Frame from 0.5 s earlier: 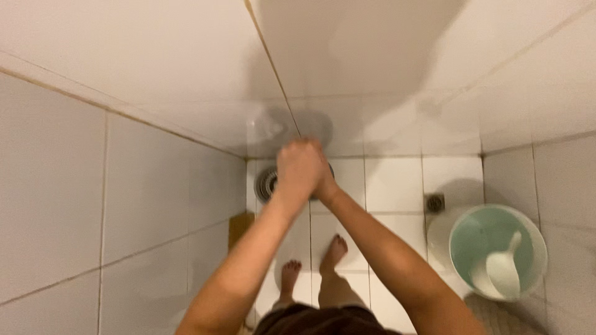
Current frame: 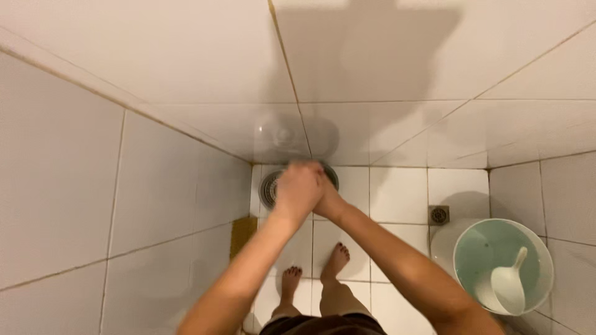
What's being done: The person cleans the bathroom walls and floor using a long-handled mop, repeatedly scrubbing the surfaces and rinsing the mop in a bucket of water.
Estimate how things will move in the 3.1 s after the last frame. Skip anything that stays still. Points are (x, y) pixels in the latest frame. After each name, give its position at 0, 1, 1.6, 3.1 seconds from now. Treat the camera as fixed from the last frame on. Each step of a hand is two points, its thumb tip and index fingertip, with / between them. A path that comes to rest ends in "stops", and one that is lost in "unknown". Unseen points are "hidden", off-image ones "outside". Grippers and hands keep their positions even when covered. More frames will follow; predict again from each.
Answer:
long-handled spin mop: (317, 179) (327, 168) (332, 171) (316, 161)
left hand: (315, 174)/(319, 171) (330, 148)/(330, 155) (334, 173)/(339, 173) (358, 59)/(361, 65)
right hand: (294, 189)/(296, 179) (303, 183)/(308, 171) (315, 193)/(315, 181) (313, 85)/(315, 83)

